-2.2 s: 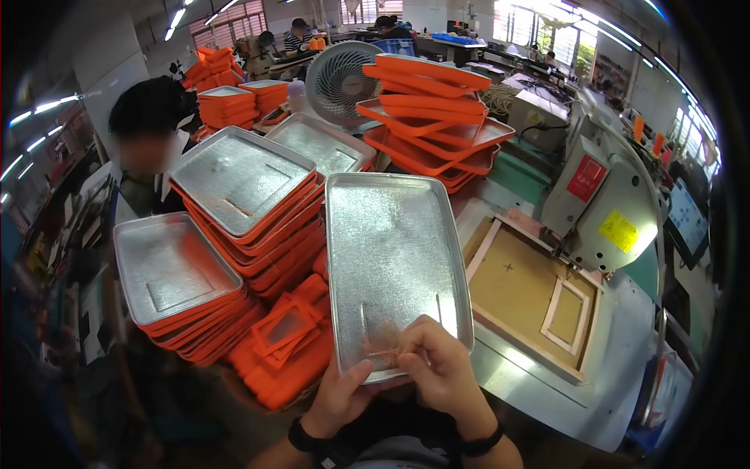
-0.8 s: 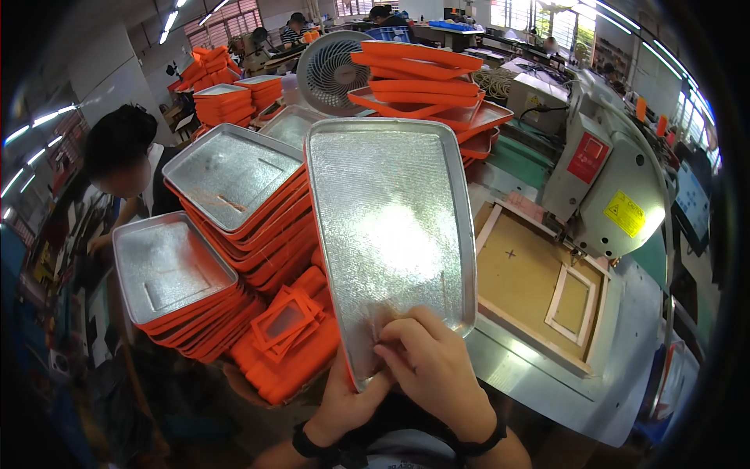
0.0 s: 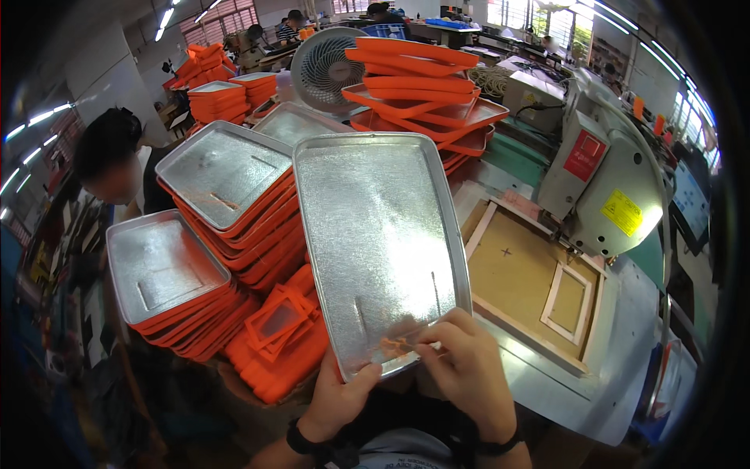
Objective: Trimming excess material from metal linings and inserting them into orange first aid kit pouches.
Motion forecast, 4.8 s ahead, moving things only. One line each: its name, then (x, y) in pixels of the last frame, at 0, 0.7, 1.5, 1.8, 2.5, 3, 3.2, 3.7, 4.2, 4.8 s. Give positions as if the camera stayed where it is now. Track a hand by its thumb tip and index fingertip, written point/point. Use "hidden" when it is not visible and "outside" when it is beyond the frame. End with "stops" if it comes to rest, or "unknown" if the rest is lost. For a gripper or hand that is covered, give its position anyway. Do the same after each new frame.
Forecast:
orange pouch shell with silver lining: (382, 249) (388, 247) (395, 246) (389, 253) (389, 252) (392, 248) (390, 251) (400, 242) stops
left hand: (375, 366)/(365, 333) (380, 371)/(367, 331) (393, 392)/(372, 332) (389, 388)/(371, 335) (387, 385)/(371, 337) (391, 389)/(372, 337) (391, 390)/(372, 337) (398, 404)/(381, 344) (399, 399)/(379, 337) (400, 404)/(382, 343)
right hand: (419, 352)/(426, 342) (415, 366)/(423, 355) (409, 381)/(401, 366) (406, 381)/(389, 363) (402, 380)/(387, 360) (403, 381)/(389, 365) (402, 380)/(395, 364) (392, 371)/(399, 364) (407, 387)/(402, 367) (406, 387)/(401, 367)

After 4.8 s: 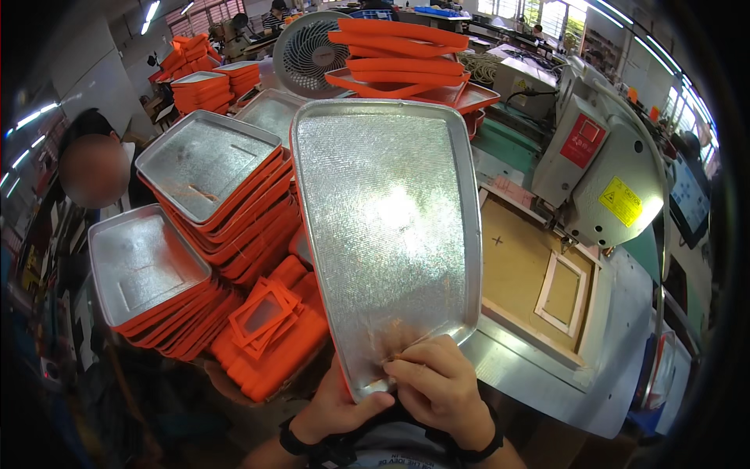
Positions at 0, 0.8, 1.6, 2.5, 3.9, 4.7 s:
orange pouch shell with silver lining: (390, 237) (401, 223) (399, 230) (387, 244) (398, 283) (397, 271)
red-handled thread snips: hidden hidden hidden hidden (646, 120) (466, 377)
left hand: (391, 402)/(371, 339) (398, 414)/(386, 354) (393, 401)/(374, 344) (375, 373)/(368, 346) (366, 368)/(398, 358) (373, 380)/(377, 338)
right hand: (396, 385)/(390, 364) (391, 373)/(398, 365) (435, 354)/(443, 350) (430, 366)/(424, 346) (656, 133)/(651, 128) (463, 389)/(477, 367)

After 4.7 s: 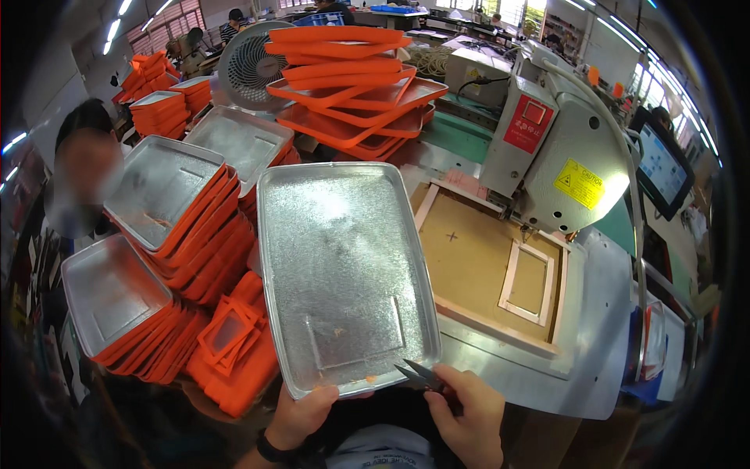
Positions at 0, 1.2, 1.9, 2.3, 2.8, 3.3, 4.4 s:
orange pouch shell with silver lining: (346, 279) (345, 265) (332, 264) (334, 264) (335, 265) (335, 255) (350, 292)
red-handled thread snips: (429, 379) (402, 375) (405, 367) (400, 371) (435, 366) (377, 365) (449, 351)
left hand: (334, 390)/(335, 347) (341, 401)/(342, 358) (341, 395)/(340, 353) (338, 393)/(345, 358) (344, 395)/(347, 354) (352, 406)/(354, 371) (293, 360)/(323, 338)
right hand: (427, 391)/(438, 368) (412, 395)/(414, 366) (409, 386)/(419, 359) (406, 389)/(413, 366) (419, 384)/(432, 359) (377, 370)/(387, 353) (433, 364)/(441, 332)

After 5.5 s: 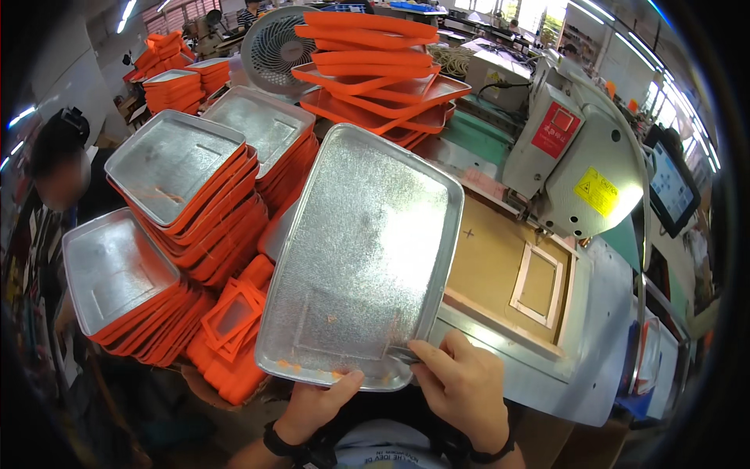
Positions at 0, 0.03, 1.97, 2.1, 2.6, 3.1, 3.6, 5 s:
orange pouch shell with silver lining: (363, 260) (364, 261) (399, 258) (399, 259) (391, 260) (424, 261) (504, 301) (371, 269)
red-handled thread snips: (410, 355) (410, 356) (407, 357) (407, 359) (412, 361) (414, 369) hidden (406, 370)
left hand: (356, 376)/(352, 371) (355, 376)/(352, 371) (384, 393)/(377, 374) (385, 393)/(376, 374) (385, 396)/(383, 373) (389, 391)/(383, 382) (388, 395)/(384, 358) (344, 377)/(341, 363)
right hand: (419, 371)/(418, 348) (420, 371)/(418, 348) (395, 370)/(406, 354) (397, 368)/(409, 354) (405, 370)/(410, 357) (394, 366)/(404, 360) (393, 364)/(401, 359) (407, 369)/(408, 336)

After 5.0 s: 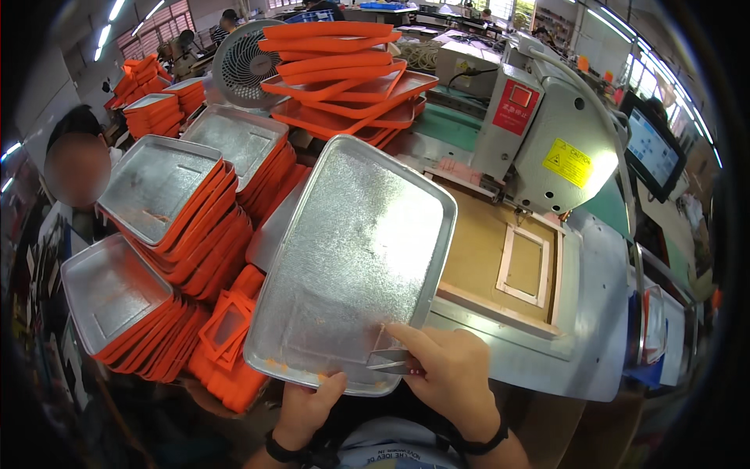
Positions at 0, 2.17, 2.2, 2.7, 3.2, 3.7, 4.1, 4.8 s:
orange pouch shell with silver lining: (354, 267) (359, 265) (358, 265) (358, 268) (361, 267) (371, 266) (363, 266) (364, 266)
red-handled thread snips: (396, 362) (401, 379) (401, 379) (408, 380) (409, 383) (415, 382) (412, 395) (412, 396)
left hand: (339, 375)/(335, 362) (347, 383)/(339, 366) (347, 383)/(339, 365) (349, 382)/(339, 363) (350, 387)/(344, 374) (350, 386)/(344, 376) (352, 386)/(343, 367) (348, 384)/(340, 369)
right hand: (398, 361)/(394, 328) (407, 369)/(393, 331) (407, 369)/(392, 331) (417, 370)/(391, 332) (413, 370)/(392, 331) (414, 373)/(397, 331) (413, 375)/(392, 337) (412, 382)/(392, 344)

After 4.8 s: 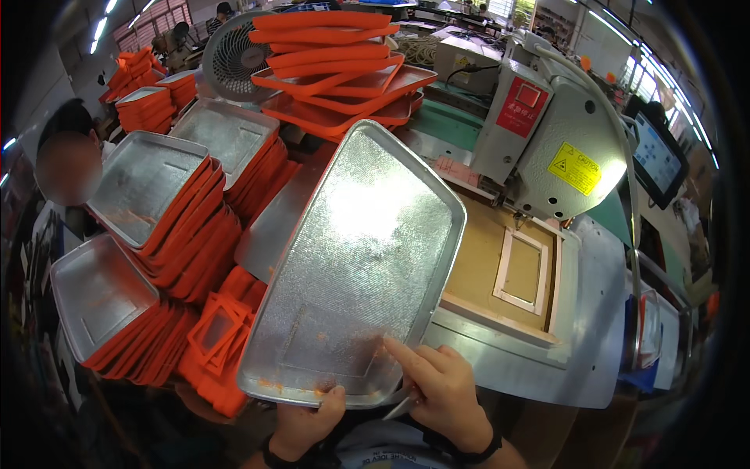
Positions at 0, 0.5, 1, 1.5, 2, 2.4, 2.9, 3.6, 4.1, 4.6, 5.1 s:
orange pouch shell with silver lining: (356, 270) (350, 271) (352, 268) (353, 266) (361, 270) (374, 269) (375, 271) (384, 271) (389, 273) stops
red-handled thread snips: (404, 406) (391, 425) (386, 427) (382, 419) (365, 427) (350, 421) (372, 386) (333, 403) (333, 395) (341, 393) (344, 393)
left hand: (339, 392)/(330, 376) (335, 388)/(323, 370) (335, 389)/(326, 373) (336, 388)/(328, 375) (342, 386)/(340, 375) (359, 393)/(354, 383) (363, 394)/(358, 378) (374, 396)/(359, 367) stops
right hand: (405, 391)/(384, 353) (402, 403)/(369, 371) (397, 403)/(369, 370) (394, 409)/(372, 381) (380, 414)/(352, 378) (363, 398)/(349, 380) (354, 386)/(363, 372) (347, 393)/(314, 361) (352, 378)/(322, 340) stops

